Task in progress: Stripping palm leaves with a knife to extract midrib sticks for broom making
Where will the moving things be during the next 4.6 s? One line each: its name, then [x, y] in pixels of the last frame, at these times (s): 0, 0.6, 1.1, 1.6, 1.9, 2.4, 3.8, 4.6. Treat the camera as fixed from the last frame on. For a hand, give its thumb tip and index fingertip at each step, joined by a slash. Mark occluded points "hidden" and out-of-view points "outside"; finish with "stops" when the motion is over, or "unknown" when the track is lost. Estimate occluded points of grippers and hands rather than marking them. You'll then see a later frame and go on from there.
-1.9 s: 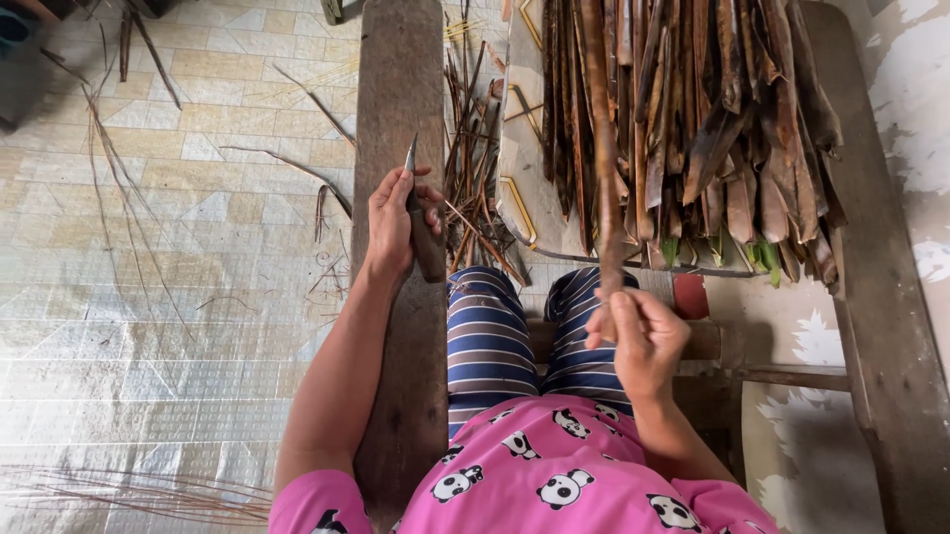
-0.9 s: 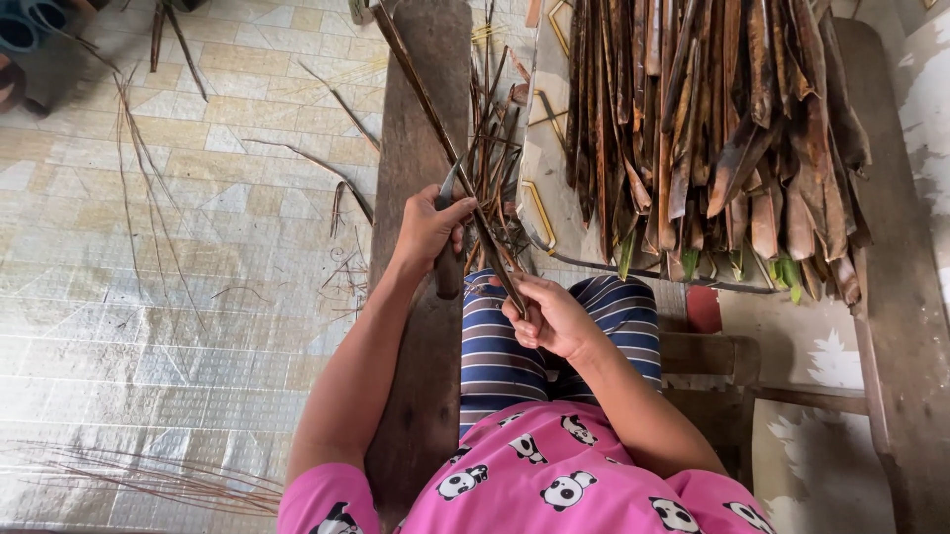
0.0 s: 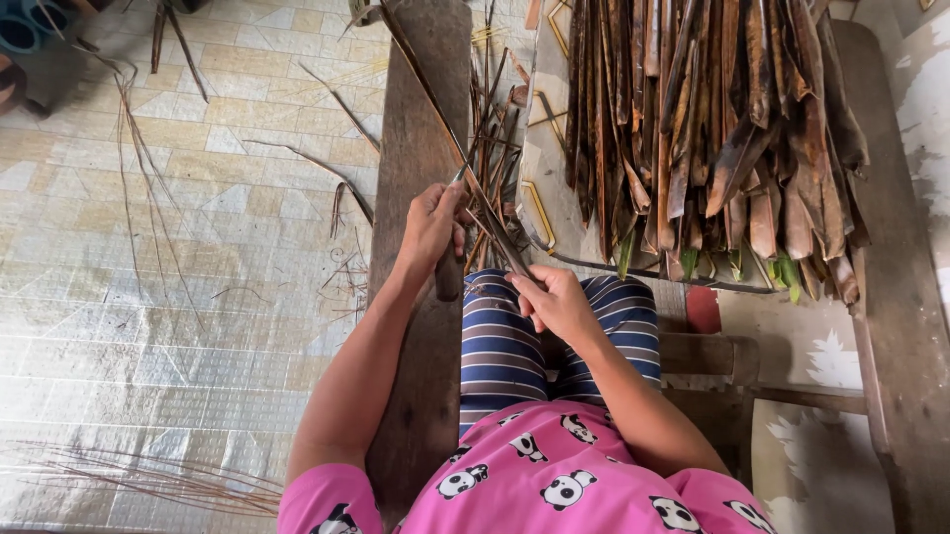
knife with a dark wooden handle: [448, 233] [452, 236] [454, 225] [444, 206] [441, 212] [451, 207] [433, 228] [436, 236]
dried brown palm leaf with midrib: [459, 156] [454, 151] [441, 152] [420, 153] [420, 164] [418, 156] [420, 177] [413, 162]
left hand: [456, 186]/[468, 201] [461, 195]/[471, 203] [469, 190]/[469, 193] [438, 180]/[443, 192] [436, 188]/[436, 198] [447, 184]/[455, 187] [425, 192]/[437, 190] [434, 205]/[442, 196]
right hand: [511, 277]/[519, 302] [516, 273]/[510, 279] [501, 267]/[493, 272] [494, 245]/[488, 262] [497, 254]/[492, 270] [498, 265]/[487, 273] [495, 291]/[483, 295] [482, 274]/[490, 285]

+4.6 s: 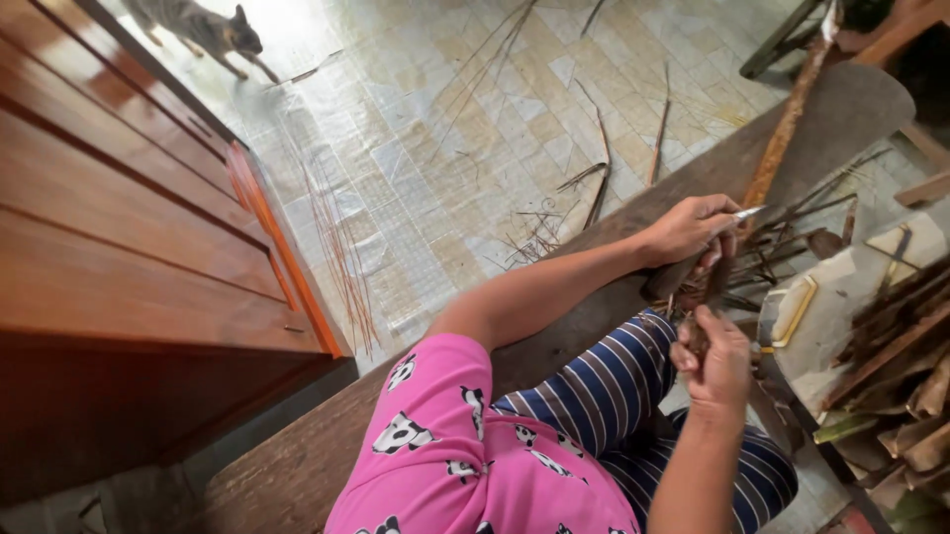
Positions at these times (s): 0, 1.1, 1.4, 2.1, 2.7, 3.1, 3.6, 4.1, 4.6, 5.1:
knife with a dark wooden handle: [704, 246] [705, 258] [710, 263] [709, 277] [723, 281] [709, 281] [703, 280] [697, 283] [693, 288] [704, 254]
dried brown palm leaf with midrib: [760, 178] [792, 228] [794, 257] [891, 170] [851, 177] [867, 181] [859, 176] [842, 179] [816, 182] [799, 201]
left hand: [735, 223]/[746, 225] [741, 250]/[742, 260] [751, 247]/[765, 257] [760, 259]/[785, 258] [763, 266]/[792, 258] [755, 262]/[779, 255] [753, 265]/[779, 258] [744, 269]/[769, 262] [746, 284]/[760, 279] [758, 251]/[768, 245]
right hand: [702, 309]/[698, 323] [741, 286]/[739, 311] [759, 286]/[749, 295] [798, 267]/[777, 286] [795, 271]/[778, 286] [808, 263]/[786, 272] [800, 262]/[782, 289] [782, 271]/[770, 284] [757, 301]/[746, 309] [750, 309]/[744, 315]

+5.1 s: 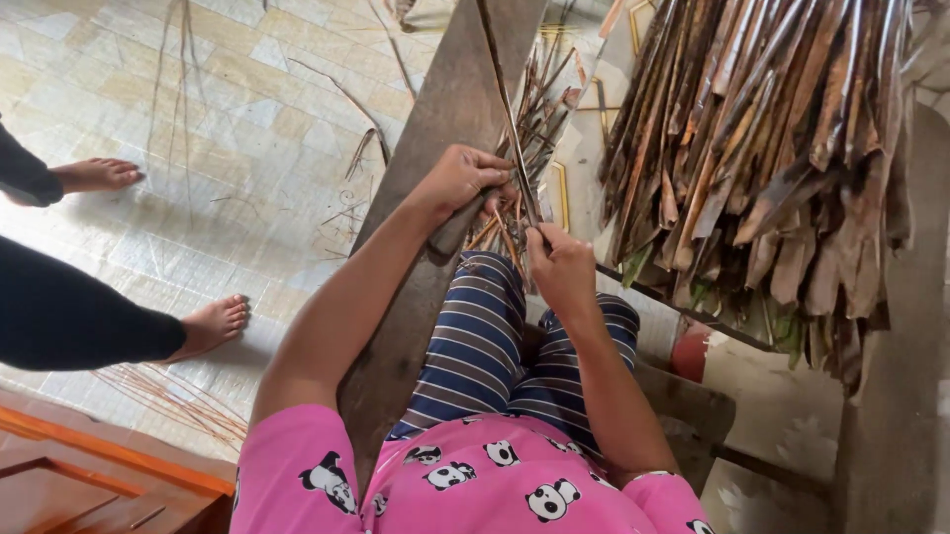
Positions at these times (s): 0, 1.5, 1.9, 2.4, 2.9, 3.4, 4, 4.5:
knife with a dark wooden handle: [471, 203] [468, 199] [466, 198] [460, 194] [461, 189] [420, 152] [406, 146] [446, 163]
dried brown palm leaf with midrib: [508, 119] [506, 159] [521, 183] [552, 231] [580, 254] [587, 267] [710, 166] [525, 13]
left hand: [507, 178]/[513, 166] [501, 157]/[504, 159] [499, 158]/[506, 158] [492, 150]/[498, 155] [491, 148]/[495, 154] [436, 120]/[439, 112] [407, 112]/[411, 117] [454, 126]/[449, 112]
right hand: [529, 233]/[529, 239] [578, 352]/[574, 354] [613, 392]/[609, 381] [689, 457]/[678, 451] [747, 496]/[730, 503] [757, 492]/[737, 499] [722, 366]/[697, 354] [537, 136]/[533, 129]

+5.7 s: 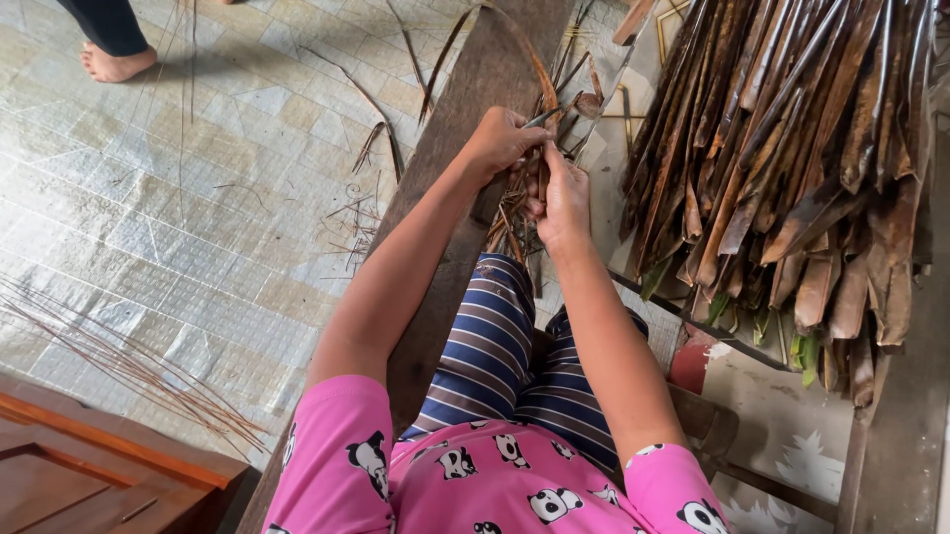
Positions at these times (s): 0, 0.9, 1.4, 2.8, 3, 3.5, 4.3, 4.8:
dried brown palm leaf with midrib: [531, 59] [543, 80] [550, 68] [558, 70] [571, 42] [553, 98] [534, 144] [522, 171]
left hand: [542, 135]/[537, 143] [530, 123]/[528, 137] [538, 141]/[521, 132] [536, 103]/[524, 134] [528, 103]/[527, 134] [528, 104]/[524, 132] [544, 118]/[535, 141] [542, 128]/[531, 140]
right hand: [545, 143]/[532, 170] [537, 205]/[532, 210] [563, 196]/[511, 202] [592, 164]/[601, 178] [638, 150]/[632, 167] [580, 152]/[583, 162] [525, 266]/[515, 290] [566, 382]/[561, 378]

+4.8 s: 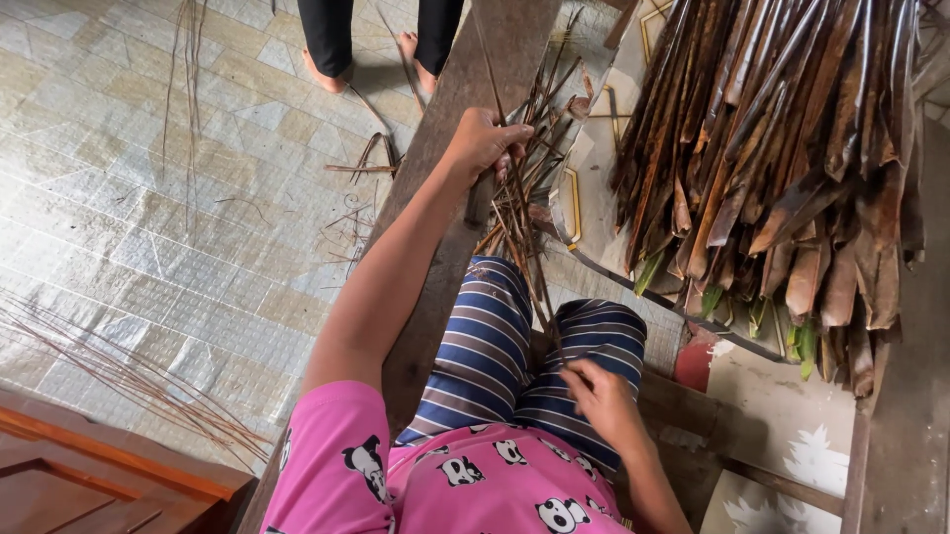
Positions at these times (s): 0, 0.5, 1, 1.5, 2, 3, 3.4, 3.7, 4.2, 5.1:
knife with a dark wooden handle: [485, 166] [487, 165] [481, 196] [484, 213] [476, 217] [468, 212] stops
dried brown palm leaf with midrib: [514, 171] [535, 225] [513, 215] [499, 185] [525, 73] [507, 74] stops
left hand: [532, 127]/[521, 140] [524, 116]/[521, 141] [517, 141]/[517, 163] [520, 163]/[523, 173] [507, 173]/[514, 181] [500, 175]/[507, 180] [501, 176]/[507, 178] stops
right hand: [565, 378]/[561, 375] [624, 422]/[626, 415] [552, 267]/[549, 242] [514, 231]/[508, 232] [543, 172]/[536, 175] [536, 173]/[531, 177] stops

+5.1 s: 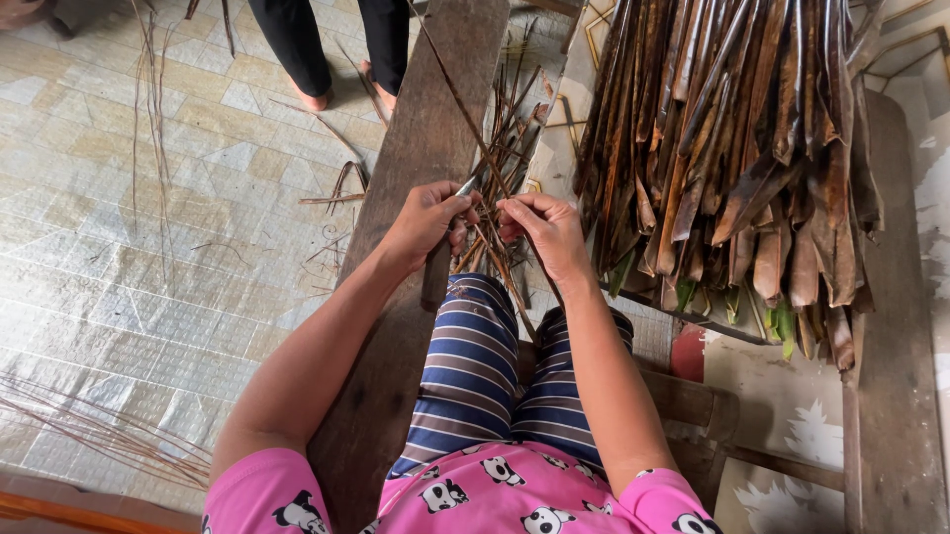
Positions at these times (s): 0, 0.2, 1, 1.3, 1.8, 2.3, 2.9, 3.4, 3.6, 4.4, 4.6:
dried brown palm leaf with midrib: [463, 111] [463, 111] [461, 112] [462, 110] [464, 109] [489, 100] [475, 101] [471, 103] [472, 104] [474, 155] [472, 157]
left hand: [469, 200]/[477, 200] [468, 196]/[477, 199] [462, 190]/[476, 192] [461, 189]/[474, 192] [464, 192]/[478, 195] [466, 183]/[479, 181] [490, 201]/[480, 218] [489, 202]/[479, 216] [476, 187]/[483, 197] [488, 206]/[492, 191] [486, 204]/[490, 191]

